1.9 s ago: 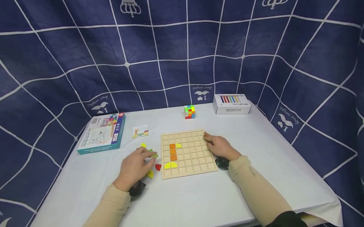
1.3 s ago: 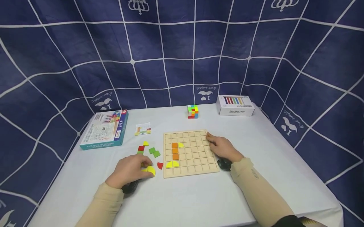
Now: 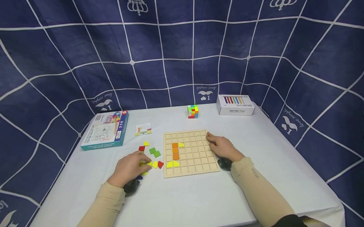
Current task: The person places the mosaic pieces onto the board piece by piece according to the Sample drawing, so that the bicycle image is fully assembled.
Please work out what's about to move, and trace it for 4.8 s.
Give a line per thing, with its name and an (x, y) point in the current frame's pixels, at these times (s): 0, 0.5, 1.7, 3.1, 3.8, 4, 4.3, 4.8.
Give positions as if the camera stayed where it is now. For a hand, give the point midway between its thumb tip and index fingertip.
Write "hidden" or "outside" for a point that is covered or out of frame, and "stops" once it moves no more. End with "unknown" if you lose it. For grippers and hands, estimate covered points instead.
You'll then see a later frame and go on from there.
yellow quarter-circle piece: (150, 164) (153, 163) (171, 171) stops
yellow quarter-circle piece: (155, 165) hidden hidden (159, 163) (178, 171) stops
left hand: (147, 169) (152, 167) (168, 175) (157, 167) (175, 177) (175, 177) (176, 176) (175, 174)

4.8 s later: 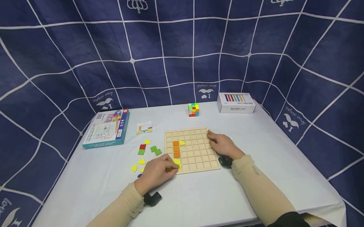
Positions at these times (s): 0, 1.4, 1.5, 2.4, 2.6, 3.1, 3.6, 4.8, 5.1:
green square piece: (158, 152) (160, 154) (160, 154) (185, 161) stops
green square piece: (154, 149) (154, 149) (154, 149) (154, 149) (154, 149) (154, 149) (154, 149) (159, 149) (168, 149)
left hand: (176, 172) (157, 158) (157, 158) (182, 164) (183, 165) (183, 165) (174, 154) (155, 152) (164, 152)

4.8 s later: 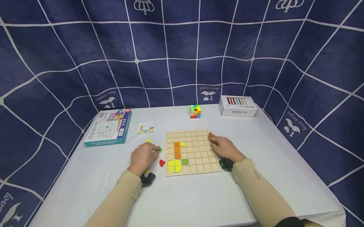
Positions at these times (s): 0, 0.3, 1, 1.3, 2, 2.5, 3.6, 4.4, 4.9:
green square piece: (160, 149) (169, 149) (191, 162) stops
green square piece: (142, 152) (142, 152) (142, 152) (142, 152) (142, 152) (143, 151) (152, 153) (156, 154) (192, 160)
left hand: (156, 153) (165, 153) (188, 165) (191, 165) (174, 150) (138, 155) (150, 156) (154, 156) (189, 164)

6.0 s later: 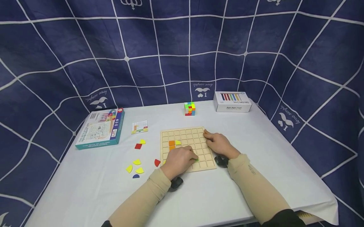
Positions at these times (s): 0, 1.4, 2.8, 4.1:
blue semicircle piece: (136, 177) hidden (141, 172) (148, 172)
left hand: (195, 162) (137, 174) (137, 176) (146, 178)

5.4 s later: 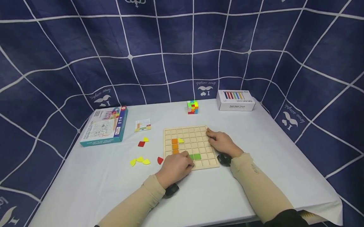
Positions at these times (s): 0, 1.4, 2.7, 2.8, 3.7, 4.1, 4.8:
red quarter-circle piece: (160, 160) (160, 160) (165, 152) (173, 152) (204, 149) stops
left hand: (191, 168) (157, 152) (164, 157) (171, 156) (203, 152) (204, 152) (202, 148)

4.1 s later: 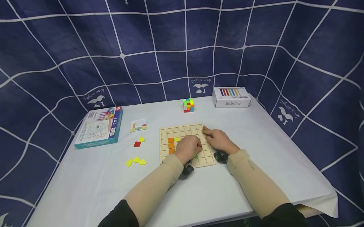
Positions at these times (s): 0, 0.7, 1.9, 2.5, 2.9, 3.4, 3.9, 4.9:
red square piece: (137, 144) (137, 144) (150, 148) (152, 149) (159, 145) (193, 150) (205, 149) (207, 147)
left hand: (200, 150) (198, 147) (148, 150) (150, 152) (158, 149) (192, 152) (202, 152) (206, 148)

